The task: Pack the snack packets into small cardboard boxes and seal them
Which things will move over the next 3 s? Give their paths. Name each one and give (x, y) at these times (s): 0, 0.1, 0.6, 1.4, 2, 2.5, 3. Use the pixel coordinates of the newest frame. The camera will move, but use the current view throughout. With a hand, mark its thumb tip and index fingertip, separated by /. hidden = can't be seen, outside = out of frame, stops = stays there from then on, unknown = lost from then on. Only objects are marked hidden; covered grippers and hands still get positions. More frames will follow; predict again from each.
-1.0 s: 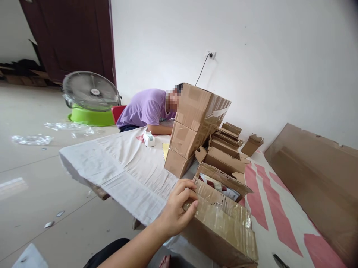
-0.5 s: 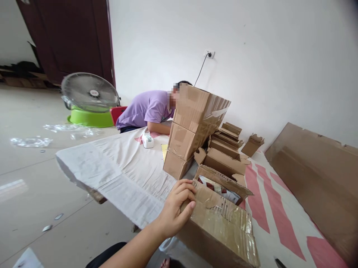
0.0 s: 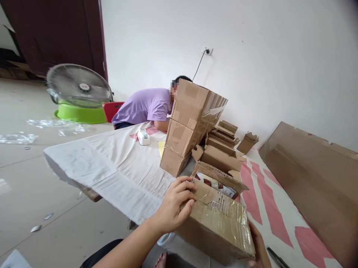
black utility knife: (277, 258) (277, 258) (277, 258) (277, 258) (277, 258) (282, 241) (285, 232)
left hand: (193, 199)/(199, 203) (192, 199)/(199, 202) (192, 200)/(198, 198) (191, 199)/(194, 202) (190, 199)/(196, 189) (193, 198)/(195, 185) (193, 200)/(197, 184)

